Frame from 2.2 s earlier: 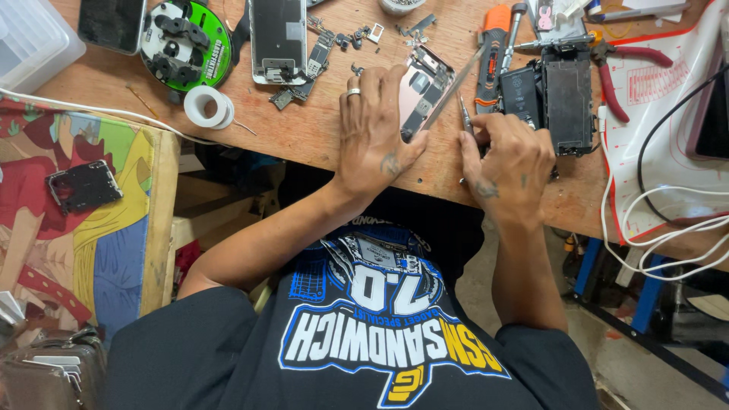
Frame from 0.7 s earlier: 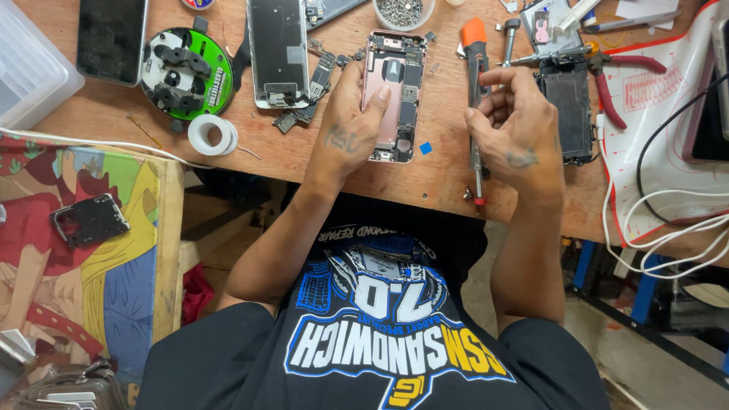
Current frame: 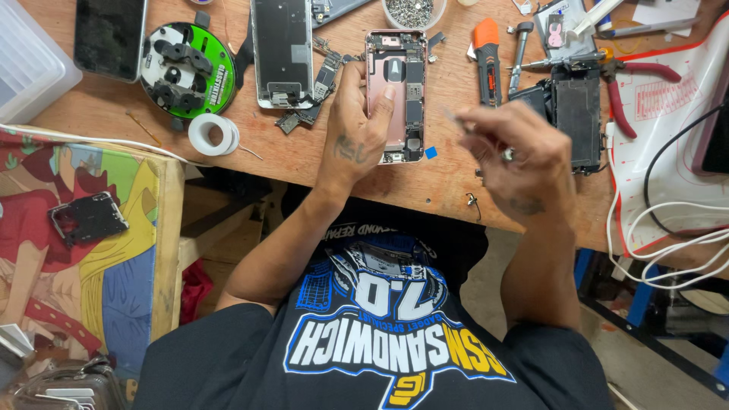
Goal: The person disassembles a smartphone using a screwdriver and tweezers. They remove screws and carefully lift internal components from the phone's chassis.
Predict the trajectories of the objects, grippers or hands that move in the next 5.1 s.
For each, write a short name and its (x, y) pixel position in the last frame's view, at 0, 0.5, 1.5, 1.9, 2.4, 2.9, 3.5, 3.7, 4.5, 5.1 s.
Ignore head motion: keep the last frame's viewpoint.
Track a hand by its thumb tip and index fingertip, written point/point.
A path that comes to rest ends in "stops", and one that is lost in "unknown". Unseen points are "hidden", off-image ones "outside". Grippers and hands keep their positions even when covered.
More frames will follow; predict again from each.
metal tweezers: (478, 134) (444, 151) (441, 154) (453, 147) (454, 132) (442, 126) (443, 126) (444, 126) (455, 122) (458, 118)
left hand: (389, 87)/(385, 79) (387, 84)/(380, 72) (386, 82)/(380, 76) (384, 83)/(380, 75) (397, 92)/(382, 73) (398, 96)/(381, 74) (402, 99)/(384, 74) (403, 100)/(391, 74) (391, 102)/(399, 72) (383, 103)/(394, 77)
right hand: (458, 136)/(462, 116) (436, 154)/(432, 135) (425, 152)/(433, 141) (441, 147)/(449, 135) (446, 130)/(449, 119) (432, 122)/(435, 114) (433, 120)/(437, 110) (435, 120)/(437, 108) (446, 121)/(457, 113) (452, 125)/(445, 109)

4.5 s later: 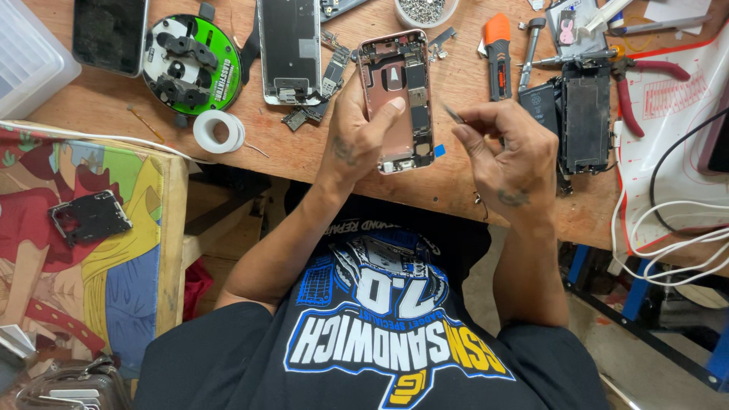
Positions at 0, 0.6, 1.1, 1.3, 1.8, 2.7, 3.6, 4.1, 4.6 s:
rose gold phone chassis: (396, 101) (395, 107) (396, 109) (400, 112) (398, 113) (398, 112) (400, 113) (409, 109) (412, 109)
left hand: (399, 102)/(407, 72) (390, 103)/(402, 76) (393, 104)/(405, 81) (393, 109)/(407, 82) (395, 109)/(406, 82) (396, 107)/(405, 82) (403, 104)/(412, 82) (410, 99)/(420, 65) (421, 96)/(425, 73)
right hand: (456, 124)/(467, 116) (462, 128)/(455, 113) (461, 129)/(454, 114) (464, 128)/(455, 116) (463, 125)/(450, 119) (465, 127)/(450, 117) (533, 8)/(539, 8) outside (541, 20)/(539, 11)

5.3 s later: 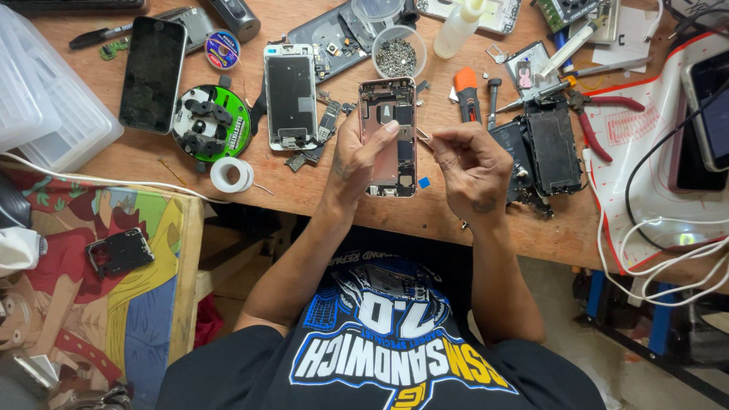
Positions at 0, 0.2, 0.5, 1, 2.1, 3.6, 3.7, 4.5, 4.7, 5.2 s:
SIM ejector pin: (423, 136) (423, 136) (424, 139) (424, 139) (425, 140) (471, 57) stops
left hand: (394, 124)/(403, 108) (394, 126)/(400, 108) (394, 127)/(401, 108) (398, 128)/(403, 109) (399, 129)/(401, 110) (395, 127)/(397, 99) (396, 127)/(398, 100) (400, 130)/(399, 100) (398, 128)/(393, 99) (402, 133)/(360, 78)
right hand: (436, 141)/(439, 136) (434, 143)/(437, 137) (432, 143)/(433, 138) (433, 143)/(435, 138) (430, 144)/(432, 142) (460, 101)/(461, 96) (440, 115)/(439, 106) (423, 125)/(426, 114) stops

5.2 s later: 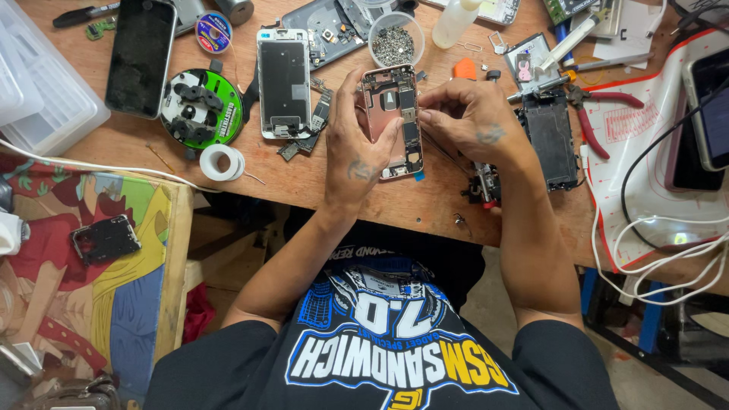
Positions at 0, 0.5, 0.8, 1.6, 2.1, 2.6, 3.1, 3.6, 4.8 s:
rose gold phone chassis: (392, 122) (394, 133) (399, 132) (408, 120) (408, 120) (408, 120) (408, 120) (393, 124) (397, 123)
small SIM card tray: (420, 109) (432, 102) (446, 81) (489, 51) (478, 50) stops
left hand: (403, 121)/(362, 63) (378, 115)/(361, 73) (375, 116)/(369, 84) (380, 109)/(386, 100) (385, 109)/(392, 99) (392, 111)/(401, 90) (377, 114)/(392, 96) (370, 127)/(375, 93) (386, 108)/(381, 78)
right hand: (423, 114)/(421, 102) (439, 103)/(434, 94) (455, 83)/(450, 72) (506, 48)/(507, 38) (516, 36)/(518, 26) (435, 121)/(443, 113) (425, 122)/(435, 115) (413, 126)/(423, 129) (412, 148)/(437, 139)

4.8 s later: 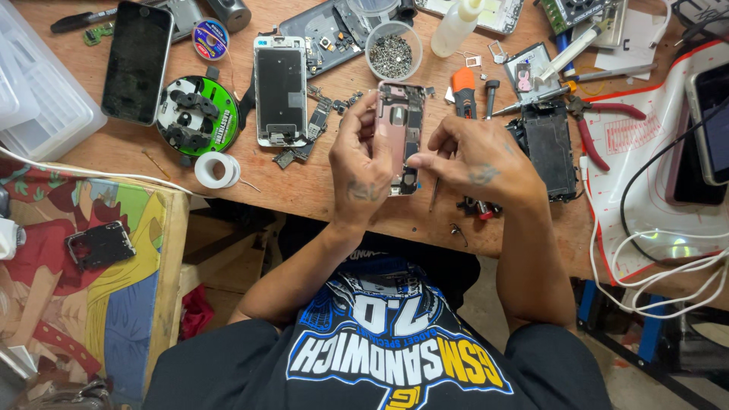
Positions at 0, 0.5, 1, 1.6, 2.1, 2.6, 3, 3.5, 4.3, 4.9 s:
rose gold phone chassis: (398, 139) (386, 129) (383, 128) (379, 127) (380, 125) (389, 123) (391, 123) (384, 127) stops
metal tweezers: (437, 180) (437, 180) (437, 180) (446, 149) (445, 140) (442, 144) (429, 145) (446, 141) (449, 161) (450, 148)
left hand: (386, 122)/(381, 91) (402, 140)/(382, 104) (400, 137)/(379, 102) (391, 139)/(373, 101) (392, 139)/(375, 103) (397, 142)/(378, 93) (395, 142)/(381, 95) (391, 140)/(386, 106) (387, 137)/(380, 105) (386, 135)/(381, 100)
right hand: (412, 162)/(438, 152) (416, 158)/(417, 146) (434, 155)/(462, 156) (445, 138)/(459, 136) (448, 149)/(441, 137) (448, 150)/(437, 145) (441, 162)/(437, 159) (453, 145)/(439, 144) (462, 151)/(443, 115) (423, 144)/(434, 131)

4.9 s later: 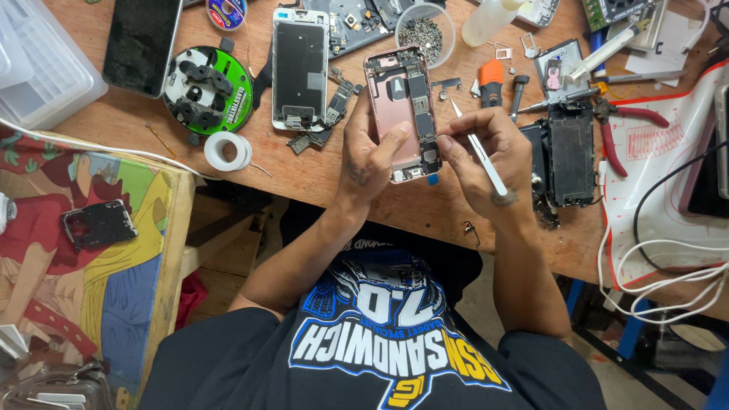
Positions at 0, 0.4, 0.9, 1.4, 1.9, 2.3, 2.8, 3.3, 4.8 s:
rose gold phone chassis: (403, 114) (403, 113) (405, 114) (413, 116) (413, 117) (407, 115) (408, 115) (409, 114) (420, 116)
metal tweezers: (481, 151) (510, 145) (500, 132) (478, 140) (493, 133) (506, 126) (520, 112) (499, 110) (471, 124)
left hand: (405, 126)/(402, 88) (403, 128)/(401, 91) (406, 128)/(401, 85) (413, 128)/(402, 76) (413, 127)/(414, 83) (406, 127)/(410, 86) (412, 136)/(411, 87) (418, 142)/(414, 93) (433, 143)/(424, 99)
right hand: (442, 139)/(454, 127) (480, 138)/(479, 125) (460, 131)/(473, 122) (444, 134)/(454, 128) (455, 135)/(461, 129) (469, 133)/(477, 124) (477, 121)/(483, 114) (487, 112)/(480, 109) (437, 135)/(462, 130)

